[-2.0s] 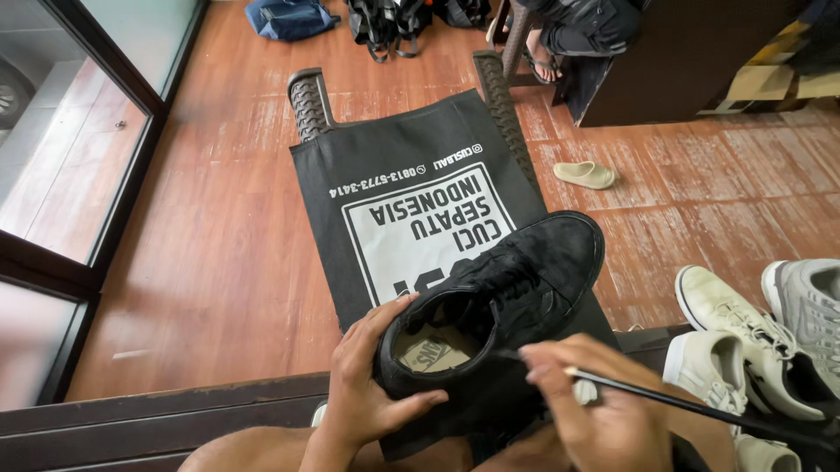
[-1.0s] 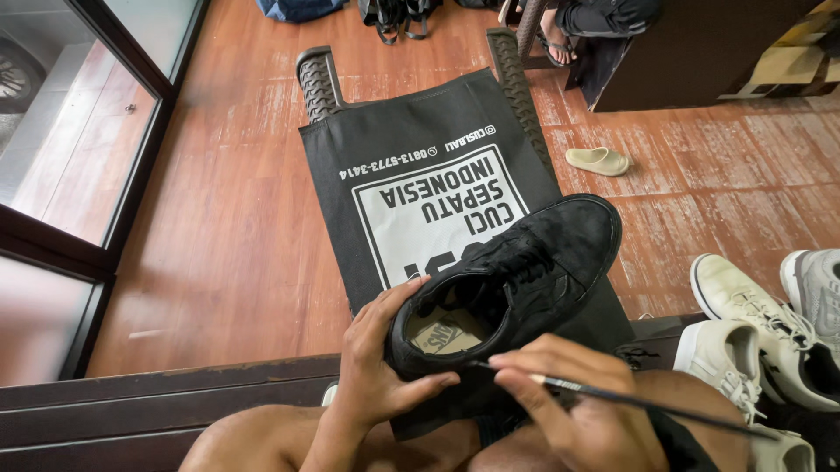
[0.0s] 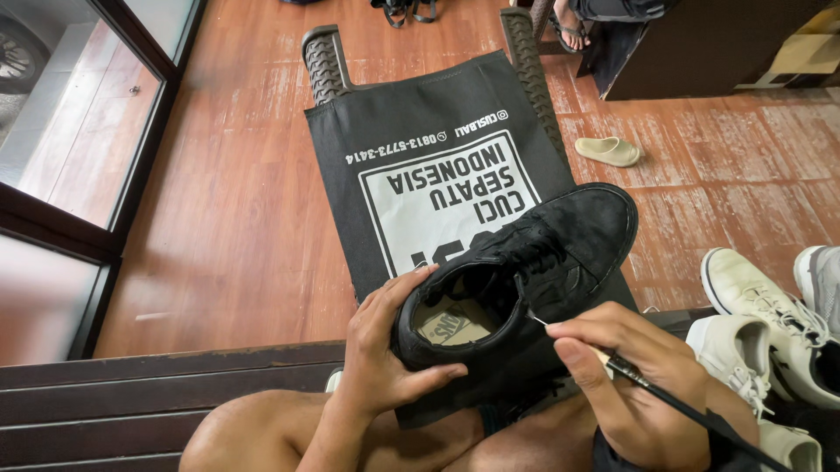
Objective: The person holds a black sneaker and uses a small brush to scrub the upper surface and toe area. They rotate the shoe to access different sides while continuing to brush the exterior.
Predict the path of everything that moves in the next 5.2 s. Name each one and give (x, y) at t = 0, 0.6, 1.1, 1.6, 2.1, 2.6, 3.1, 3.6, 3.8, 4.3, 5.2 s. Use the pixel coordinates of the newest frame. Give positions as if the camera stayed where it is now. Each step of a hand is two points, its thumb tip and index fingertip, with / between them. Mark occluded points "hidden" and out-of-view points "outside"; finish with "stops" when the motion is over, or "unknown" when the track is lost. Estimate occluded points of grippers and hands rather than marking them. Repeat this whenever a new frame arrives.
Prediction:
thin black-handled brush: (656, 391) (684, 351) (679, 351) (648, 346) (700, 333) (700, 337) (649, 351) (689, 372) (680, 348) (650, 397) (690, 340)
right hand: (566, 340)/(550, 336) (606, 293)/(585, 296) (599, 307)/(581, 305) (582, 309)/(564, 315) (603, 285)/(581, 294) (599, 295)/(572, 305) (579, 314)/(558, 319) (579, 334)/(551, 336) (573, 317)/(552, 319) (532, 362)/(514, 364) (593, 294)/(572, 300)

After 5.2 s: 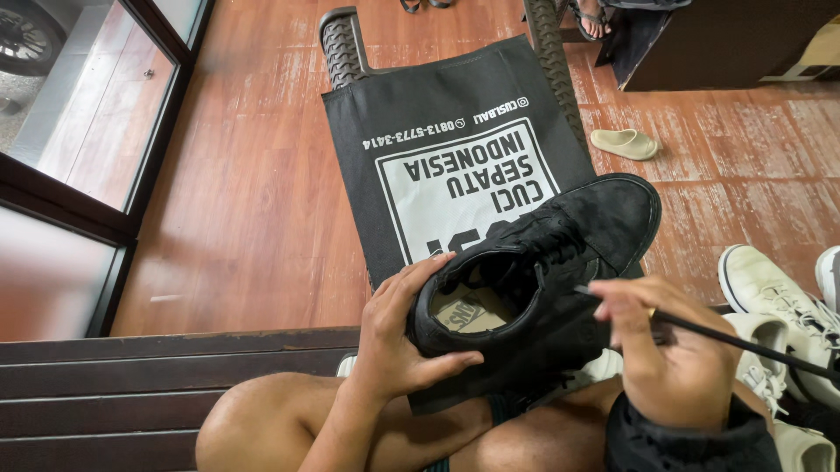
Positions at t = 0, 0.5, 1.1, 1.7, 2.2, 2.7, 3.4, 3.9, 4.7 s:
black sneaker: (539, 265) (539, 267) (552, 278) (714, 394) (548, 362) (410, 293) (507, 294) (506, 287) (505, 286)
thin black-handled brush: (715, 334) (723, 292) (730, 284) (801, 197) (689, 336) (643, 358) (734, 331) (740, 362) (748, 370)
left hand: (484, 357)/(445, 260) (483, 357)/(445, 261) (493, 381)/(455, 281) outside/(547, 416) (486, 448)/outside (512, 337)/(492, 293) (434, 364)/(383, 272) (433, 345)/(387, 266) (433, 347)/(390, 266)
right hand: (614, 285)/(591, 291) (641, 266)/(613, 274) (723, 225)/(702, 214) outside (648, 272)/(640, 232) (630, 327)/(595, 235) (720, 289)/(735, 232) (596, 315)/(581, 313) (620, 308)/(588, 307)

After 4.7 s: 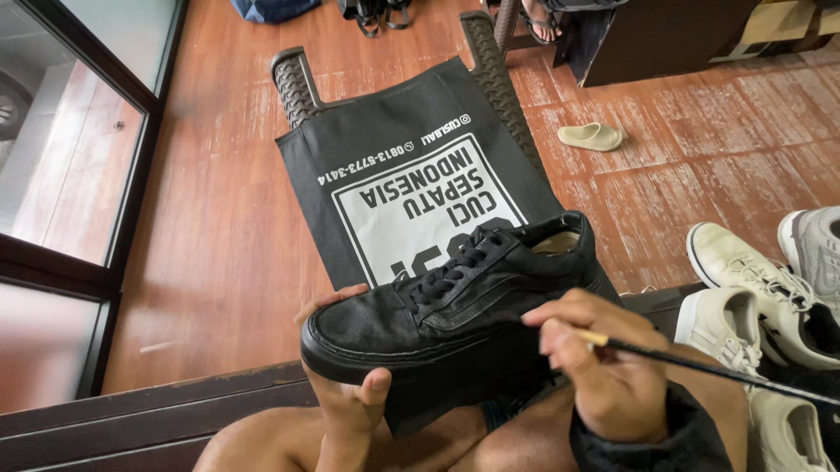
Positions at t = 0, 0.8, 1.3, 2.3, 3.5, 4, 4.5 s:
thin black-handled brush: (669, 358) (653, 373) (667, 372) (691, 386) (627, 325) (663, 321) (608, 369)
left hand: (383, 374)/(345, 298) (381, 384)/(339, 302) (385, 405)/(339, 311) (386, 397)/(341, 308) (386, 381)/(332, 294) (390, 383)/(338, 298) (393, 384)/(339, 297)
right hand: (554, 313)/(528, 315) (544, 329)/(512, 328) (548, 338)/(522, 329) (562, 340)/(538, 333) (528, 292)/(516, 288) (566, 281)/(552, 278) (526, 325)/(507, 314)

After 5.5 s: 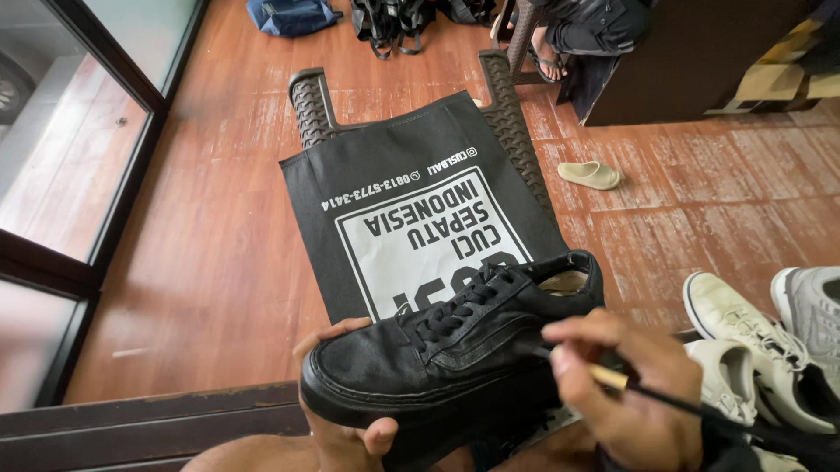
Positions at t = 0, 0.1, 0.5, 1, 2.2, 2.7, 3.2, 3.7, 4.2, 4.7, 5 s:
thin black-handled brush: (669, 400) (629, 416) (643, 404) (686, 365) (696, 388) (673, 403) (651, 411) (701, 367) (712, 311) (716, 360) (709, 317)
right hand: (555, 348)/(545, 333) (530, 364)/(520, 350) (534, 356)/(517, 345) (572, 323)/(560, 310) (579, 340)/(564, 315) (565, 349)/(556, 335) (546, 353)/(531, 341) (588, 322)/(577, 305) (610, 286)/(597, 277) (631, 300)/(619, 295) (600, 281)/(590, 286)

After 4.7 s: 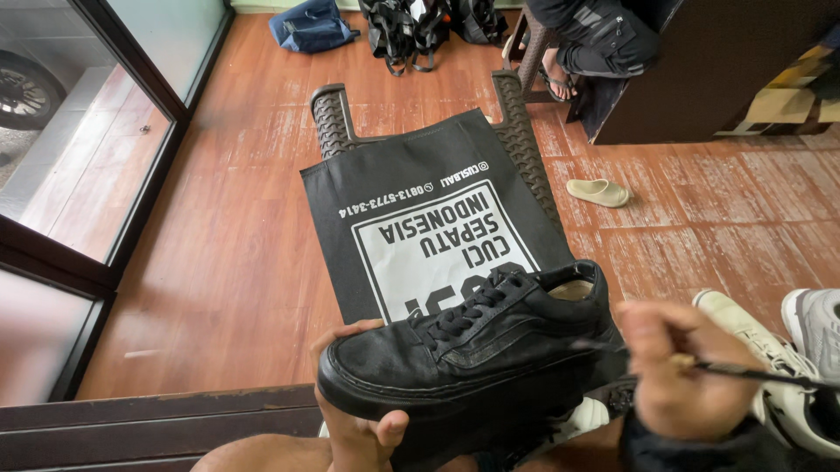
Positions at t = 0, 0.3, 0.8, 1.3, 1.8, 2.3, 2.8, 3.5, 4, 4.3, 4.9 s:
thin black-handled brush: (715, 368) (709, 328) (686, 394) (623, 412) (653, 405) (656, 402) (622, 422) (633, 415) (656, 407) (664, 407) (654, 411)
right hand: (634, 310)/(623, 305) (604, 291)/(595, 296) (582, 347)/(571, 346) (545, 364)/(534, 362) (547, 335)/(543, 346) (546, 339)/(539, 357) (530, 363)/(525, 377) (537, 352)/(536, 366) (559, 338)/(551, 356) (553, 338)/(543, 353) (545, 336)/(540, 349)

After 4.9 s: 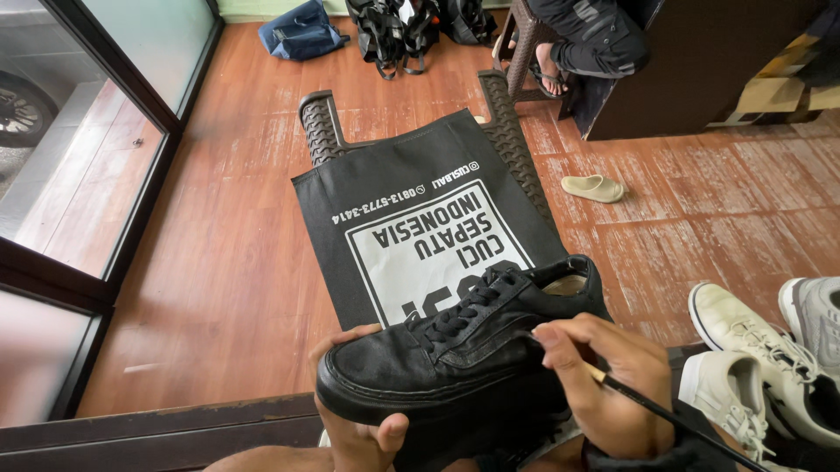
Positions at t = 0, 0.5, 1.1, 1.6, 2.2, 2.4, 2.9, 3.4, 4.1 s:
thin black-handled brush: (650, 406) (644, 412) (671, 396) (671, 397) (642, 408) (664, 395) (617, 410) (687, 385) (665, 396)
right hand: (539, 335)/(534, 349) (533, 354)/(528, 367) (563, 327)/(552, 347) (548, 331)/(541, 346) (534, 347)/(530, 358) (554, 328)/(551, 350) (530, 346)/(525, 356) (574, 320)/(563, 325) (543, 337)/(539, 349)

